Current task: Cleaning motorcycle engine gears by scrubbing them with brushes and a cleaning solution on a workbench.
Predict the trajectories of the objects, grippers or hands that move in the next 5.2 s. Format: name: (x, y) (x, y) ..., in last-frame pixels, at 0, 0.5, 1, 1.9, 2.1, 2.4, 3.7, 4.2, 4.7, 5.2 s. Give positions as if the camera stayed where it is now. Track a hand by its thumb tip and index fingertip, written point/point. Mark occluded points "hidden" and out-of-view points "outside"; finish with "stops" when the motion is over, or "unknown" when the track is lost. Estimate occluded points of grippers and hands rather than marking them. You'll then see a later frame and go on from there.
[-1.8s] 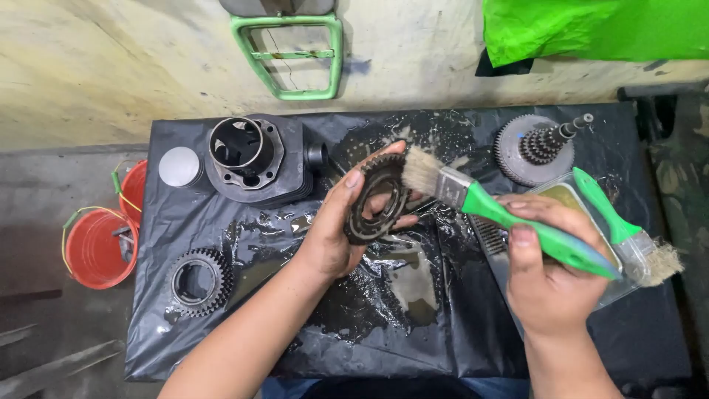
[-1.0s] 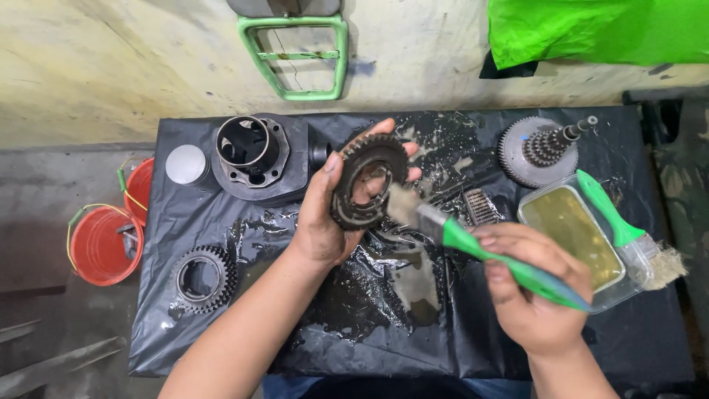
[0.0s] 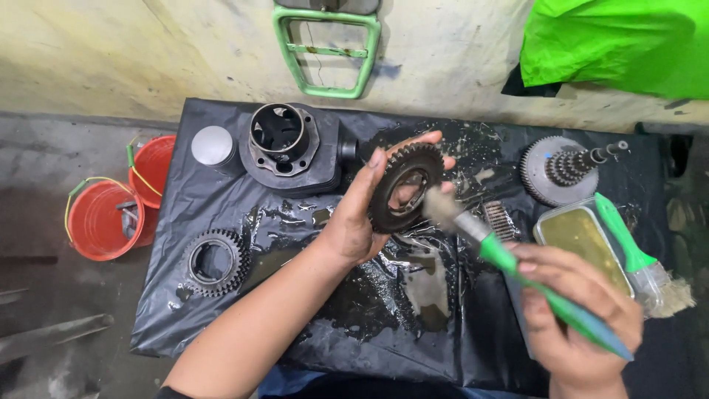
dark flat ring gear: (405, 188) (415, 195) (418, 199) (412, 203) (410, 203) (413, 205) (416, 220) (422, 226) (425, 231) (426, 233)
green-handled paintbrush: (515, 266) (535, 252) (528, 255) (564, 238) (635, 240) (558, 228) (611, 264) (614, 265) (617, 268) (653, 263)
left hand: (378, 154)/(435, 138) (394, 165)/(443, 143) (411, 175)/(447, 149) (406, 174)/(440, 160) (408, 176)/(434, 158) (411, 180)/(438, 159) (418, 233)/(443, 198) (428, 238)/(451, 204) (436, 241)/(452, 209) (439, 240)/(449, 196)
right hand: (525, 295)/(523, 272) (547, 271)/(549, 259) (540, 279)/(537, 263) (575, 253)/(581, 244) (645, 272)/(661, 257) (571, 240)/(576, 231) (624, 278)/(630, 264) (625, 280)/(633, 267) (630, 283)/(634, 267) (680, 283)/(672, 271)

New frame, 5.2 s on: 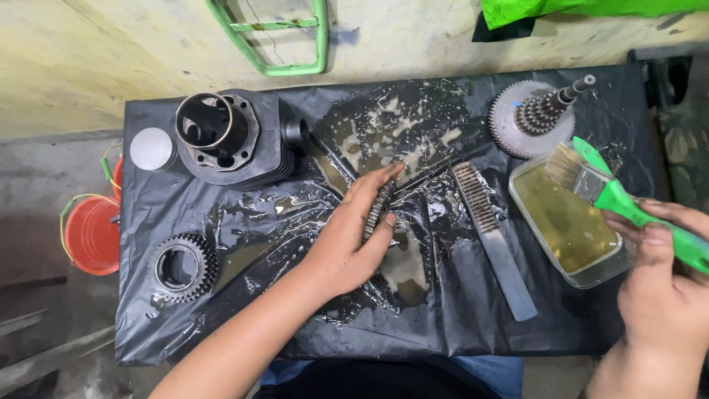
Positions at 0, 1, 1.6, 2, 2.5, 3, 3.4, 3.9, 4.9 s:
dark flat ring gear: (378, 211) (383, 202) (390, 216) (393, 205) (396, 191) (379, 193) (377, 194) (364, 197) (374, 186)
green-handled paintbrush: (631, 208) (631, 220) (644, 223) (644, 222) (656, 224) (638, 217) (530, 242) (455, 223) (442, 243)
left hand: (391, 217)/(399, 167) (406, 227)/(405, 214) (424, 214)/(394, 212) (448, 213)/(401, 193) (390, 159)/(399, 194) (347, 144)/(406, 180) (335, 141)/(403, 169) (329, 145)/(399, 166) (339, 149)/(397, 162)
right hand: (659, 227)/(653, 214) (618, 210)/(624, 209) (644, 209)/(644, 214) (642, 209)/(645, 213) (676, 213)/(668, 214) (678, 235)/(670, 216) (545, 258)/(540, 236) (458, 238)/(459, 220) (444, 261)/(441, 243)

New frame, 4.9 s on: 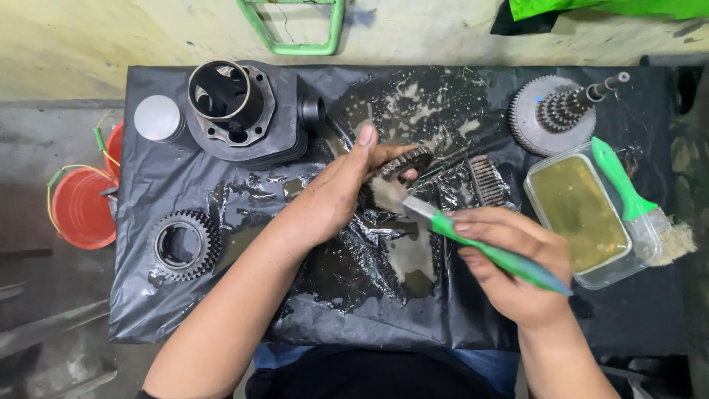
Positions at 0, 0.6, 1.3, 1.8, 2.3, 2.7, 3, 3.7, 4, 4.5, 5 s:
dark flat ring gear: (397, 171) (394, 174) (395, 170) (388, 167) (389, 172) (396, 166) (400, 165) (402, 168) (405, 169) (387, 175) (382, 177)
green-handled paintbrush: (463, 234) (497, 202) (425, 246) (448, 231) (478, 206) (457, 232) (477, 214) (491, 205) (513, 212) (486, 205) (471, 218)
left hand: (367, 127)/(418, 148) (372, 133)/(416, 151) (381, 145)/(396, 154) (374, 164)/(384, 143) (375, 167)/(386, 146) (389, 172)/(394, 145) (393, 177)/(407, 148) (398, 184)/(411, 153) (397, 188)/(411, 156) (388, 182)/(389, 154) (362, 179)/(371, 146)
right hand: (465, 252)/(461, 234) (496, 216)/(499, 204) (423, 265)/(421, 247) (439, 242)/(439, 230) (470, 220)/(472, 211) (450, 247)/(445, 231) (469, 224)/(466, 211) (486, 214)/(486, 203) (508, 220)/(512, 207) (482, 212)/(485, 203) (466, 231)/(469, 214)

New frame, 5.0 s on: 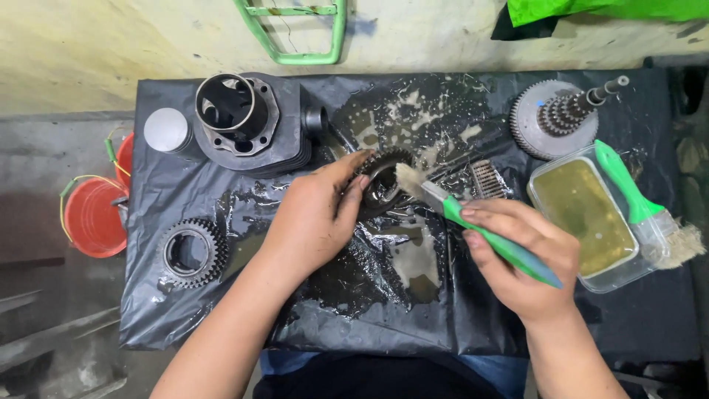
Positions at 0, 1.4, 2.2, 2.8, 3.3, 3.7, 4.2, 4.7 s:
dark flat ring gear: (383, 183) (400, 177) (400, 181) (411, 185) (405, 183) (407, 182) (412, 175) (411, 177)
green-handled paintbrush: (472, 222) (470, 228) (491, 213) (647, 207) (640, 218) (640, 219) stops
left hand: (364, 185)/(372, 153) (387, 203)/(392, 162) (390, 211)/(397, 157) (392, 215)/(404, 175) (388, 201)/(382, 190) (399, 199)/(383, 174) (421, 185)/(387, 175) (411, 185)/(386, 178)
right hand: (467, 235)/(470, 218) (460, 223)/(468, 220) (484, 211)/(492, 208) (672, 199)/(674, 196) (627, 203)/(634, 209) (627, 205)/(632, 210) (626, 208)/(634, 211) (626, 211)/(633, 212)

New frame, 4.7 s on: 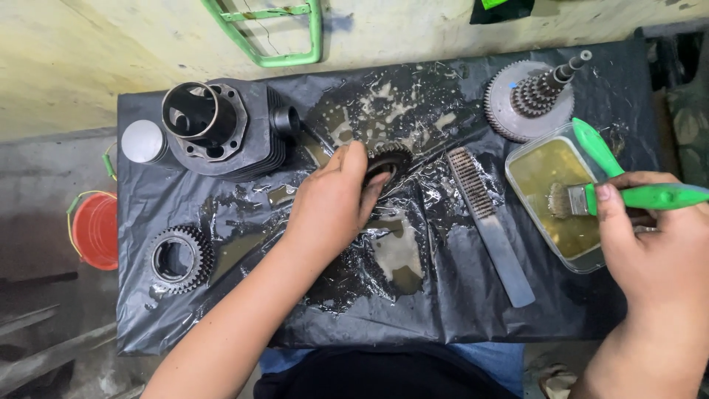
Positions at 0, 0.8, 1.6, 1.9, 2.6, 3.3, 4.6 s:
green-handled paintbrush: (623, 198) (621, 201) (650, 200) (686, 200) (633, 192) (444, 206) (449, 191)
left hand: (384, 176)/(359, 171) (388, 182)/(364, 166) (391, 182)/(365, 172) (377, 189)/(366, 172) (357, 212)/(374, 172) (353, 209)/(372, 159) (350, 208)/(366, 154)
right hand: (604, 187)/(612, 188) (606, 189)/(612, 186) (612, 192)/(625, 186) (672, 194)/(681, 186) (615, 183)/(634, 169) (421, 210)/(420, 189) (426, 196)/(427, 179)

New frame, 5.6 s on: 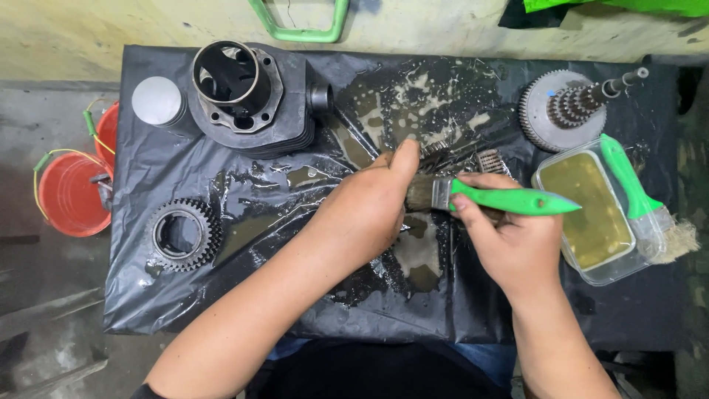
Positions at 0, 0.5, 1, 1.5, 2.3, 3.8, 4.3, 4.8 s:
green-handled paintbrush: (485, 198) (592, 204) (607, 222) (615, 227) outside (595, 177) (643, 172) (694, 163)
left hand: (382, 211)/(411, 160) (410, 182)/(407, 164) (444, 170)/(408, 162) (424, 177)/(404, 149) (412, 173)/(399, 160) (432, 186)/(402, 179) stops
right hand: (460, 199)/(463, 185) (566, 193)/(577, 181) (584, 215)/(602, 203) (591, 221)/(608, 207) outside/(704, 220) (592, 190)/(598, 175) (651, 176)/(640, 165) (691, 156)/(705, 162)

